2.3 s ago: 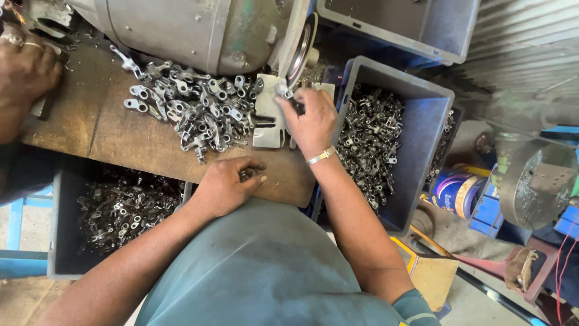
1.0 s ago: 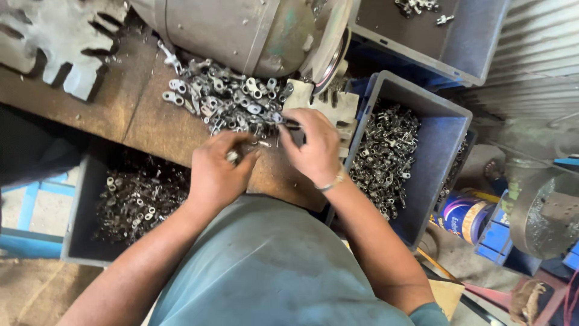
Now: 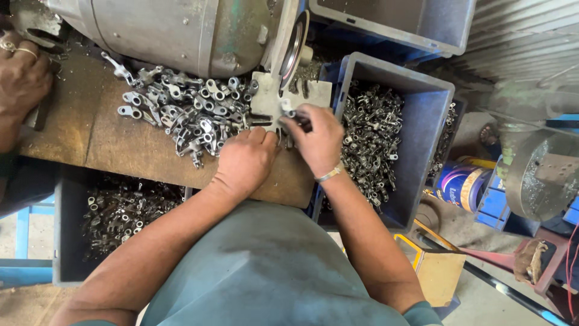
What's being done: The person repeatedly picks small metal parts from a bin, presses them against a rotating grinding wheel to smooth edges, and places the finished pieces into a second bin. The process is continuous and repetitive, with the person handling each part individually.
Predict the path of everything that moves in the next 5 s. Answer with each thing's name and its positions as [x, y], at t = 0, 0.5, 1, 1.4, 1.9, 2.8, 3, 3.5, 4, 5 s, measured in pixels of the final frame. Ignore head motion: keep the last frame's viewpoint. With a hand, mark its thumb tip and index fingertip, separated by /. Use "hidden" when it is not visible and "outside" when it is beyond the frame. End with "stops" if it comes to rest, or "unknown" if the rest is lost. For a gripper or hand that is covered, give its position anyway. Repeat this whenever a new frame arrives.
small metal rocker arm: [247, 162] [248, 173] [225, 155] hidden hidden hidden hidden hidden hidden hidden
small metal rocker arm: [289, 110] [281, 92] [251, 157] [207, 157] hidden hidden hidden hidden hidden hidden
small metal rocker arm: hidden hidden hidden [236, 83] [274, 143] [285, 99] [285, 95] [286, 96] [282, 157] hidden
handful of metal rocker arms: hidden hidden hidden [201, 170] [258, 153] [248, 170] [246, 171] [244, 170] [258, 157] [204, 174]
left hand: [278, 150]/[268, 147] [262, 178]/[258, 171] [248, 149]/[246, 145] [209, 152]/[215, 152] [271, 152]/[271, 132] [267, 173]/[264, 171] [265, 176]/[261, 173] [266, 175]/[263, 176] [278, 158]/[278, 146] [228, 174]/[224, 162]
right hand: [283, 119]/[301, 112] [276, 102]/[296, 99] [257, 168]/[260, 155] [262, 102]/[244, 74] [280, 148]/[297, 119] [277, 109]/[295, 106] [278, 104]/[299, 101] [281, 107]/[303, 102] [292, 167]/[292, 165] [260, 128]/[263, 113]

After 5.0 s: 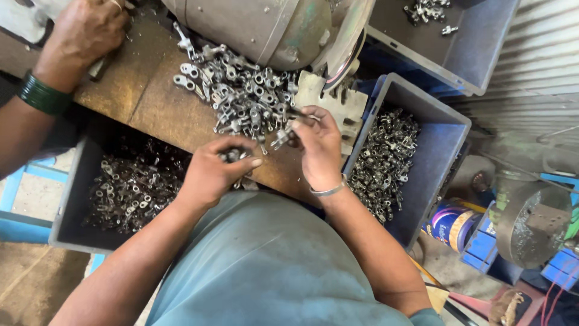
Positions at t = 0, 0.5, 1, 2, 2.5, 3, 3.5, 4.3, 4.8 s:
small metal rocker arm: [284, 136] [308, 140] [322, 100] [322, 102] [327, 102] [311, 157] [321, 170] hidden hidden
handful of metal rocker arms: [234, 157] [280, 151] [272, 164] [278, 166] [270, 176] [279, 156] [292, 163] [389, 163] hidden
left hand: [257, 161]/[255, 150] [299, 140]/[298, 138] [291, 160]/[290, 160] [292, 172]/[295, 163] [285, 190]/[286, 181] [301, 168]/[308, 146] [311, 176]/[310, 163] [398, 172]/[397, 162] [226, 71]/[234, 59]
right hand: [296, 124]/[302, 111] [306, 146]/[321, 133] [313, 107]/[331, 108] [312, 110]/[333, 108] [314, 106]/[335, 103] [325, 172]/[325, 170] [332, 185]/[335, 183] [357, 186]/[362, 184] [322, 174]/[323, 169]

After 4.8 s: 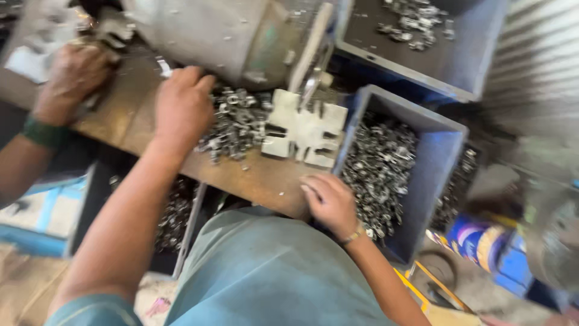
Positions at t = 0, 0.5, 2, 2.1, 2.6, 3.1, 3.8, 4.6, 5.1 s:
small metal rocker arm: hidden [223, 96] [303, 113] [305, 117] [228, 145] hidden hidden hidden hidden
small metal rocker arm: hidden hidden hidden hidden hidden hidden [302, 127] [300, 109] [291, 165]
left hand: [205, 93]/[212, 82] [222, 104]/[219, 99] [272, 187]/[276, 178] [274, 177]/[277, 167] [230, 130]/[240, 131] [223, 122]/[216, 112] [286, 187]/[284, 179] [275, 198]/[277, 189] [281, 175]/[283, 154]
right hand: [306, 187]/[306, 181] [293, 179]/[298, 169] [294, 116]/[312, 119] [295, 125]/[313, 127] [280, 170]/[289, 167] [274, 165]/[282, 157] [294, 135]/[311, 131] [291, 113]/[310, 113] [298, 179]/[299, 174]

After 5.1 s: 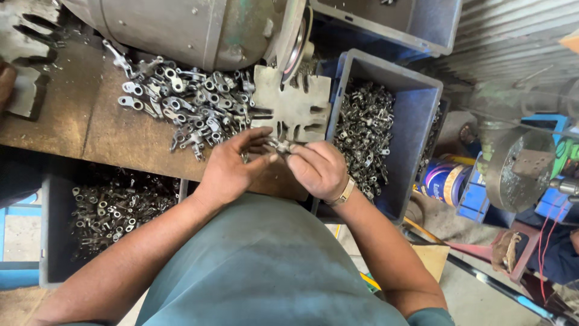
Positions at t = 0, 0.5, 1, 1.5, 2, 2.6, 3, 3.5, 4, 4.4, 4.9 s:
small metal rocker arm: [281, 146] [208, 162] hidden hidden hidden hidden hidden hidden hidden hidden hidden
small metal rocker arm: hidden hidden [236, 126] [286, 147] [288, 106] [284, 87] [285, 87] [275, 141] [252, 161] hidden hidden
small metal rocker arm: hidden hidden hidden hidden hidden hidden hidden hidden hidden [214, 98] [250, 124]
handful of metal rocker arms: hidden [204, 177] [206, 160] [209, 142] [262, 130] [256, 166] [258, 167] [253, 146] [251, 176] [196, 154] [225, 142]
left hand: [272, 158]/[270, 135] [210, 142]/[217, 151] [170, 118]/[176, 104] [231, 149]/[230, 139] [277, 137]/[274, 126] [266, 170]/[267, 165] [265, 173]/[268, 167] [273, 146]/[273, 130] [248, 149]/[261, 157] [220, 158]/[220, 155] [245, 127]/[246, 123]
right hand: [291, 159]/[293, 155] [267, 163]/[277, 153] [244, 138]/[238, 118] [258, 158]/[270, 134] [283, 114]/[296, 102] [275, 88]/[294, 87] [274, 89]/[294, 87] [284, 155]/[285, 153] [260, 160]/[266, 144] [212, 107]/[214, 88] [266, 132]/[265, 110]

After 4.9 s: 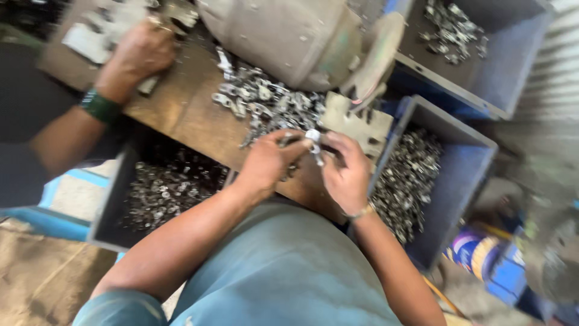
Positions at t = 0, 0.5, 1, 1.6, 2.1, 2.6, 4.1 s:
small metal rocker arm: [314, 143] [347, 138] [350, 117] [345, 131] [317, 168] hidden hidden
small metal rocker arm: hidden hidden hidden hidden hidden [297, 105] [353, 131]
handful of metal rocker arms: [289, 154] [317, 152] [304, 175] [301, 169] [301, 158] [256, 163] [300, 180]
left hand: [311, 144]/[311, 141] [333, 153]/[332, 154] [319, 184]/[313, 183] [319, 174]/[322, 169] [313, 154]/[309, 151] [263, 144]/[266, 144] [317, 178]/[316, 174]
right hand: [324, 154]/[330, 134] [345, 144]/[360, 137] [342, 121]/[359, 123] [334, 137]/[354, 140] [315, 183]/[329, 174] [297, 116]/[302, 98] [341, 135]/[363, 138]

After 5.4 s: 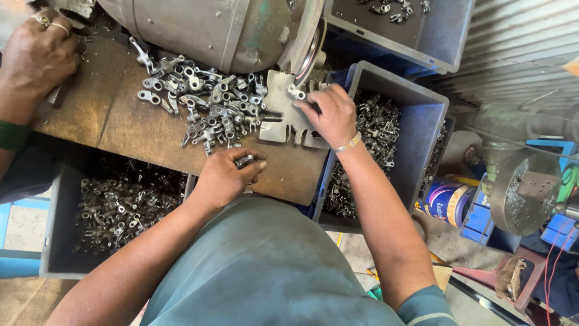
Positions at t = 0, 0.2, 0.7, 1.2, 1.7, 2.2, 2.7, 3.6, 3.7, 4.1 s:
small metal rocker arm: [297, 93] [299, 108] [252, 163] [223, 157] hidden hidden hidden hidden hidden hidden
small metal rocker arm: hidden hidden hidden [239, 118] [268, 142] [289, 122] [296, 94] [275, 162] [269, 169] [228, 168]
handful of metal rocker arms: [244, 161] [243, 160] [228, 162] [195, 162] [224, 146] [259, 144] [256, 170] [249, 158] [241, 163] [199, 174]
left hand: [261, 166]/[262, 161] [263, 164]/[263, 157] [246, 173]/[248, 160] [220, 166]/[215, 154] [246, 153]/[249, 134] [279, 135]/[278, 134] [274, 171]/[274, 167] [268, 163]/[268, 153] [263, 167]/[259, 159] [224, 178]/[222, 165]
right hand: [293, 101]/[312, 102] [294, 115]/[311, 116] [262, 170]/[269, 160] [246, 128]/[237, 106] [280, 144]/[275, 112] [288, 129]/[299, 119] [288, 95]/[306, 94] [275, 170]/[285, 166] [264, 175]/[276, 171] [239, 185]/[240, 160]

